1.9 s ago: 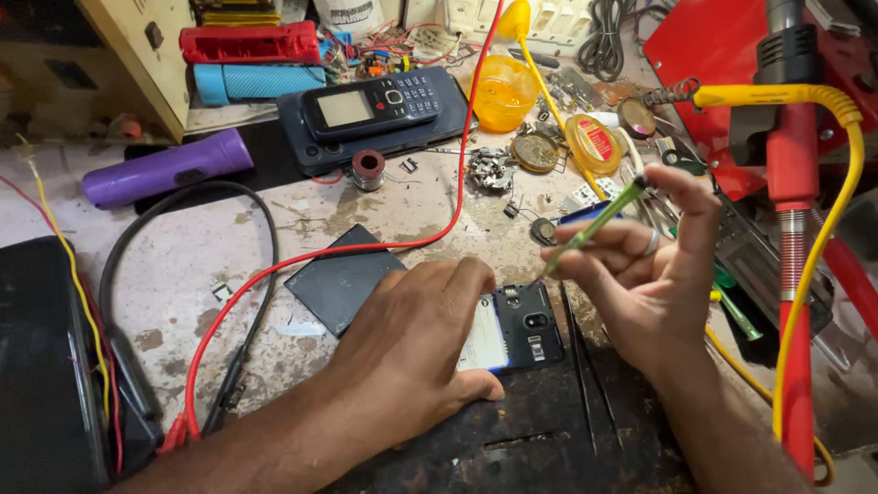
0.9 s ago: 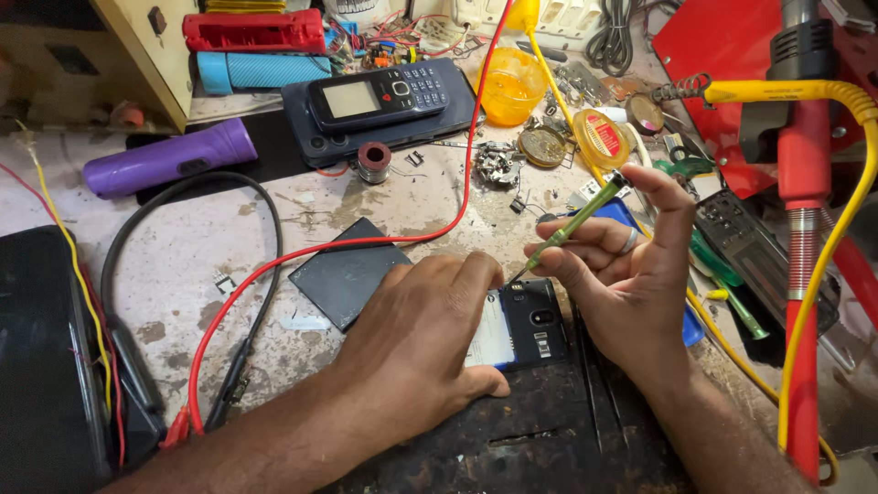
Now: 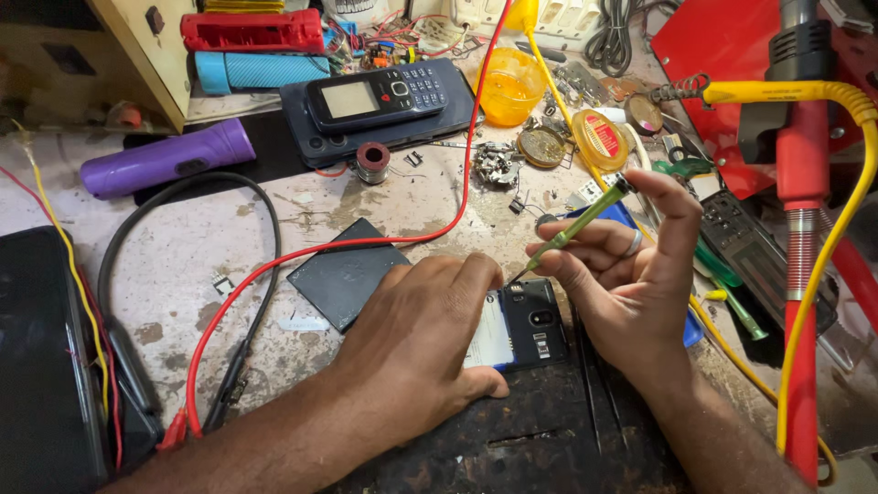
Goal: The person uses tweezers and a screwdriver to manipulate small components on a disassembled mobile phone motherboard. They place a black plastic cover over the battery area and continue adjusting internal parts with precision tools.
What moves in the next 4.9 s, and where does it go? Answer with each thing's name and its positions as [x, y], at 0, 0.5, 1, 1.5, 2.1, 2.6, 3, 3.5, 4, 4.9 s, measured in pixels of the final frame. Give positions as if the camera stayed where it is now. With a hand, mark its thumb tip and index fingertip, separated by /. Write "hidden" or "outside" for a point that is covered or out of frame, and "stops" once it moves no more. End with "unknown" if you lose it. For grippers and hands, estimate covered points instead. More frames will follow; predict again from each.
green precision screwdriver: [572, 229] [563, 251] [579, 231] [569, 236] [563, 246] [552, 249] [562, 243] [560, 246] [547, 257] [654, 225]
black smartphone with open back: [483, 331] [484, 331] [483, 330] [482, 332] [483, 329] [481, 328] [478, 327] [479, 331] [479, 333] [498, 371]
left hand: [507, 396]/[496, 284] [505, 396]/[494, 287] [500, 398]/[501, 283] [501, 398]/[498, 282] [504, 396]/[500, 315] [503, 392]/[502, 303] [508, 386]/[497, 310] [509, 392]/[507, 332] [505, 398]/[499, 339] [477, 415]/[553, 345]
right hand: [549, 255]/[624, 179] [533, 284]/[610, 221] [550, 258]/[635, 184] [544, 267]/[622, 196] [543, 263]/[607, 214] [535, 277]/[594, 228] [533, 276]/[606, 218] [535, 273]/[603, 215] [529, 283]/[587, 231] [651, 251]/[640, 218]

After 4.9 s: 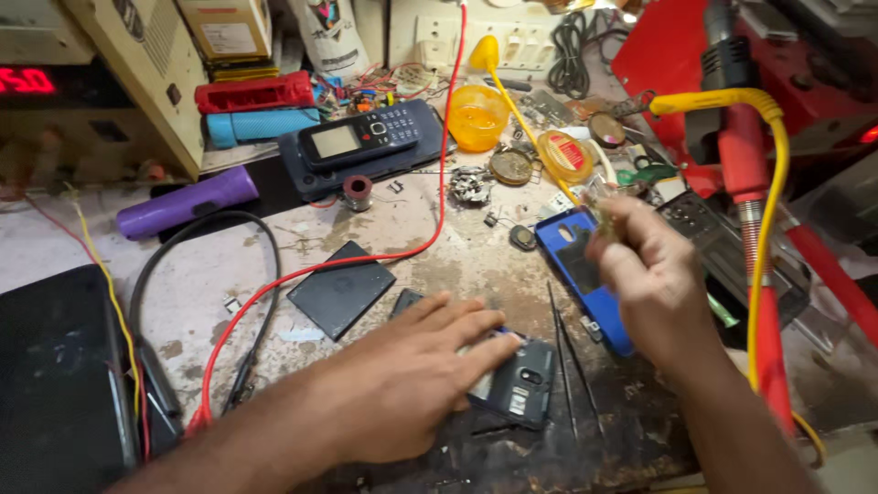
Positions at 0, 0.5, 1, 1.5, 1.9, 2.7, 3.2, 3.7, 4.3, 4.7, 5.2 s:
green precision screwdriver: [601, 220] [599, 360] [664, 331] [698, 300] [648, 231] [511, 181] [518, 181] [588, 277] [581, 286] stops
black smartphone with open back: [471, 360] [467, 357] [450, 348] [458, 336] [436, 327] [428, 322] stops
black tweezers: [569, 361] [568, 340] [633, 270] [587, 257] stops
left hand: [455, 401]/[518, 332] [447, 418]/[528, 329] [496, 348]/[483, 302] [476, 395]/[483, 307] [437, 376]/[462, 333] [487, 425]/[509, 332] [489, 424]/[509, 339] [472, 426]/[505, 342] [483, 419]/[504, 350] [448, 371]/[505, 344] [449, 368]/[503, 346]
right hand: [601, 242]/[589, 215] [583, 379]/[588, 344] [630, 344]/[637, 333] [653, 298]/[658, 287] [630, 246]/[622, 217] [492, 198]/[545, 144] [498, 194]/[555, 140] [577, 292]/[646, 232] [568, 303]/[634, 244] stops

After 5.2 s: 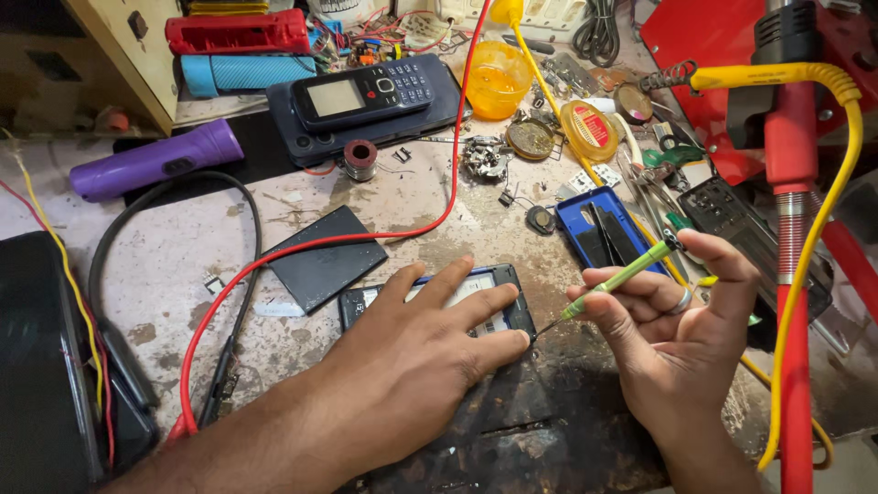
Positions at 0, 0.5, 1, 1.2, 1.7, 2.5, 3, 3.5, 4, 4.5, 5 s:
green precision screwdriver: [609, 284] [594, 311] [601, 310] [586, 314] [561, 310] [600, 297] [592, 321] [578, 336] [605, 317] [567, 332] [581, 325]
left hand: [458, 365]/[518, 343] [453, 366]/[516, 343] [456, 366]/[514, 347] [455, 367]/[507, 342] [465, 367]/[516, 343] [469, 365]/[513, 343] [485, 371]/[505, 315] [477, 370]/[504, 360] [486, 373]/[508, 363] [486, 372]/[515, 346] [516, 360]/[491, 280]
right hand: [595, 298]/[676, 241] [577, 336]/[656, 291] [566, 330]/[663, 285] [558, 338]/[637, 293] [540, 342]/[602, 275] [568, 324]/[652, 249] [567, 342]/[643, 289] [566, 353]/[615, 316] [568, 334]/[679, 293] [561, 346]/[600, 317] [562, 351]/[634, 310]

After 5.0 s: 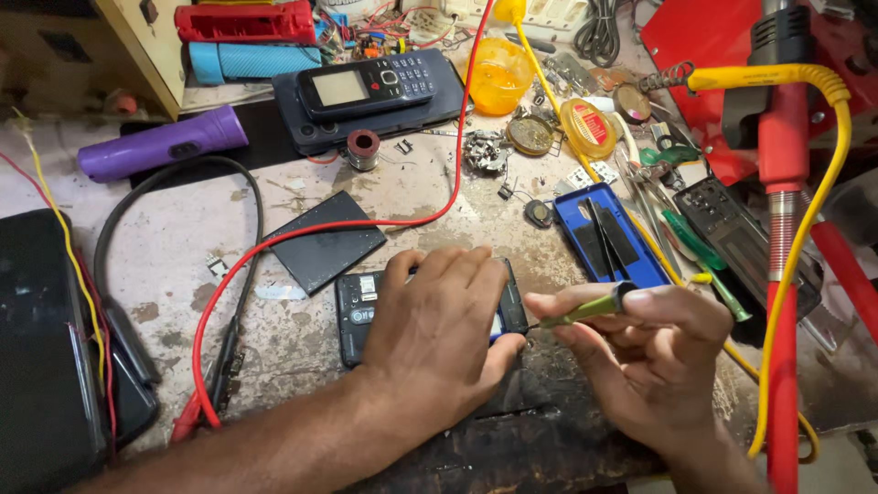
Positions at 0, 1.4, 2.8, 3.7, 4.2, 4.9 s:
green precision screwdriver: [583, 312] [589, 288] [594, 290] [590, 283] [589, 287] [574, 312]
left hand: [517, 346]/[496, 267] [502, 347]/[505, 250] [481, 333]/[533, 273] [510, 320]/[523, 277] [502, 348]/[529, 312] [496, 350]/[523, 312]
right hand: [563, 337]/[635, 296] [571, 313]/[643, 252] [566, 315]/[652, 264] [568, 310]/[648, 254] [564, 315]/[642, 264] [550, 333]/[625, 297]

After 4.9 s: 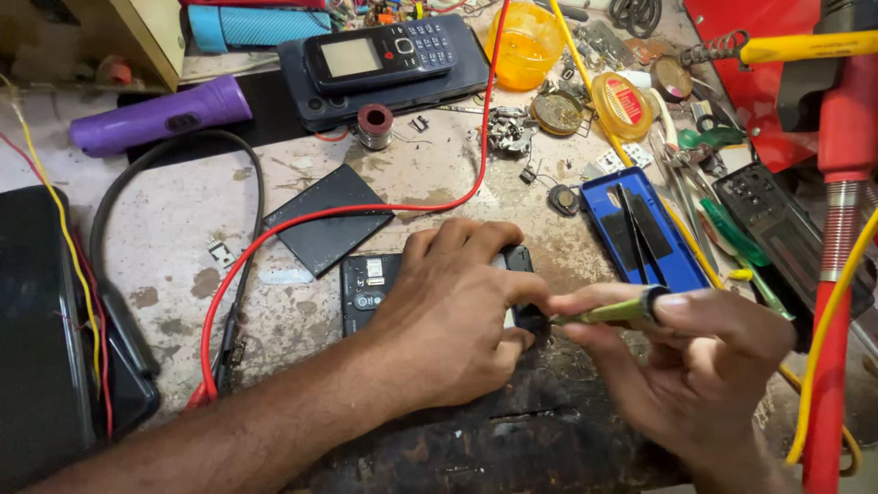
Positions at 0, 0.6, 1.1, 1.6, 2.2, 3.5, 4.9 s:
green precision screwdriver: [606, 313] [604, 302] [602, 303] [604, 305] [609, 304] [549, 120] [601, 186]
left hand: [514, 346]/[544, 306] [522, 329]/[550, 305] [526, 316]/[516, 219] [529, 326]/[522, 272] [519, 338]/[476, 254] [522, 344]/[512, 255] [520, 344]/[511, 255]
right hand: [576, 333]/[670, 300] [575, 328]/[678, 291] [585, 336]/[671, 295] [570, 338]/[666, 295] [577, 327]/[678, 278] [527, 134]/[604, 71] [585, 201]/[669, 129]

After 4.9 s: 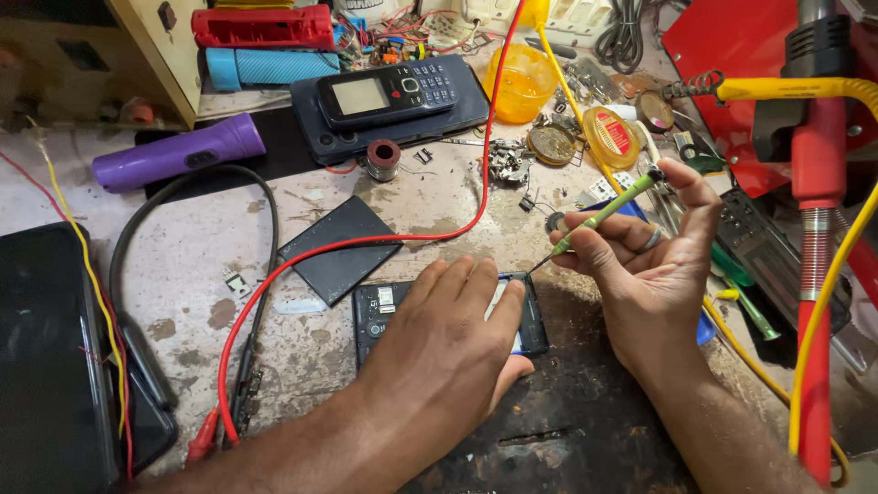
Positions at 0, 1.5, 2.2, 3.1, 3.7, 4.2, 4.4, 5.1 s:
green precision screwdriver: [597, 220] hidden [573, 236] [555, 239] [578, 233] stops
left hand: [524, 372]/[515, 286] [525, 369]/[516, 283] [517, 372]/[513, 289] [522, 366]/[519, 291] [522, 368]/[520, 287] [522, 365]/[525, 285] [520, 368]/[514, 292] [520, 372]/[505, 306]

